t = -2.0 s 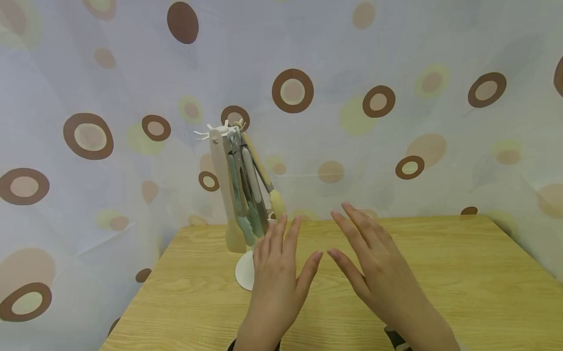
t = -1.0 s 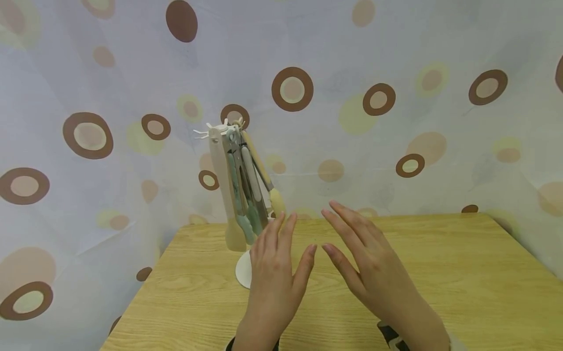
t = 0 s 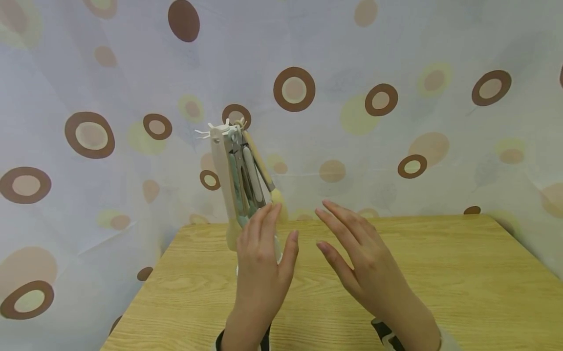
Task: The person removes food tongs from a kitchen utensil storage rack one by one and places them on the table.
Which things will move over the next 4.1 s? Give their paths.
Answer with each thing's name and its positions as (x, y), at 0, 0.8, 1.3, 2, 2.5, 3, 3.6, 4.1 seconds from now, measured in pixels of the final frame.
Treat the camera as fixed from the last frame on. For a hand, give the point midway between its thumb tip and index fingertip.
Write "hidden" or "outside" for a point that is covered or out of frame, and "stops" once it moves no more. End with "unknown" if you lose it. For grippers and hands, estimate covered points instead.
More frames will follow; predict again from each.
left hand: (296, 217) (277, 203) (255, 186) (234, 165) (215, 144) (204, 127) (218, 125) (223, 129)

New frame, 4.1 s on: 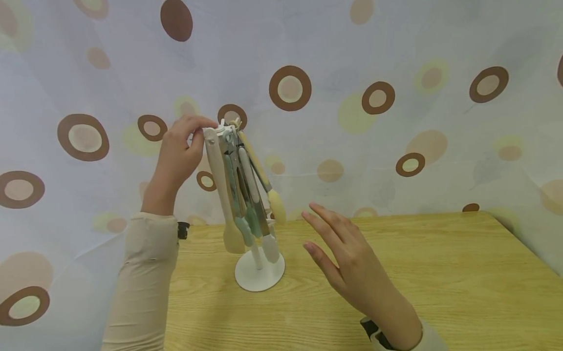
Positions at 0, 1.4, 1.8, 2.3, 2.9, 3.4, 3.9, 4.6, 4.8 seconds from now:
right hand: (311, 229) (302, 219) (290, 206) (278, 195) (269, 186) (268, 178) (266, 169) (258, 161) (259, 155)

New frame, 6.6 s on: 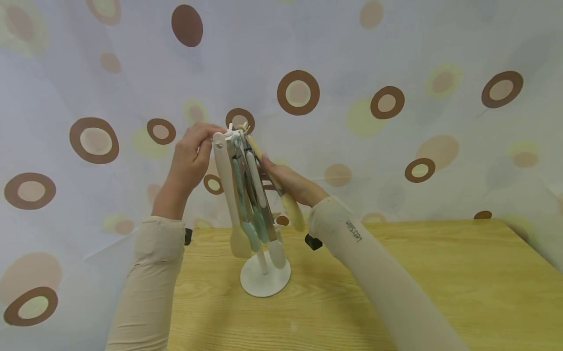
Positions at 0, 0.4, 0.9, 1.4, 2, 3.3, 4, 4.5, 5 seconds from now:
yellow-tipped metal tongs: (275, 181) (277, 182) (278, 181) (278, 181) (278, 180) (283, 173) (300, 177) (308, 182) (311, 198)
right hand: (265, 162) (267, 166) (274, 170) (280, 170) (280, 168) (285, 161) (301, 164) (310, 166) (311, 178)

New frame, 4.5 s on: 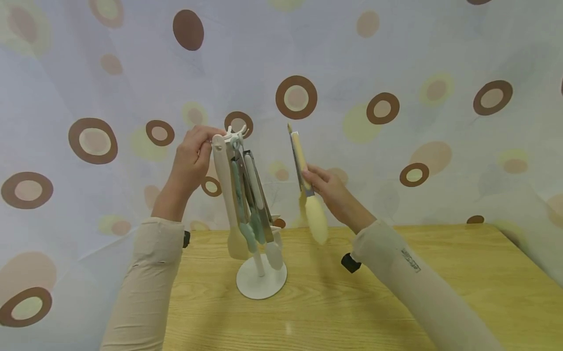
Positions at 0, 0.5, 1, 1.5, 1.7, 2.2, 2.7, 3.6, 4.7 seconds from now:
yellow-tipped metal tongs: (305, 184) (308, 200) (328, 202) (353, 202) (359, 203) (383, 211) (398, 215) (428, 230) (452, 244)
right hand: (307, 169) (308, 181) (327, 182) (354, 182) (360, 184) (383, 189) (396, 193) (427, 210) (445, 226)

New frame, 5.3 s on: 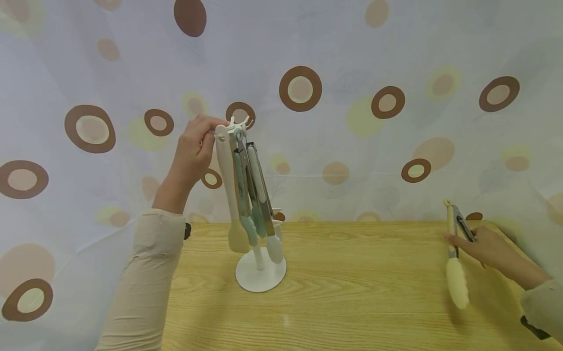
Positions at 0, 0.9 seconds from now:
yellow-tipped metal tongs: (464, 250) (470, 261)

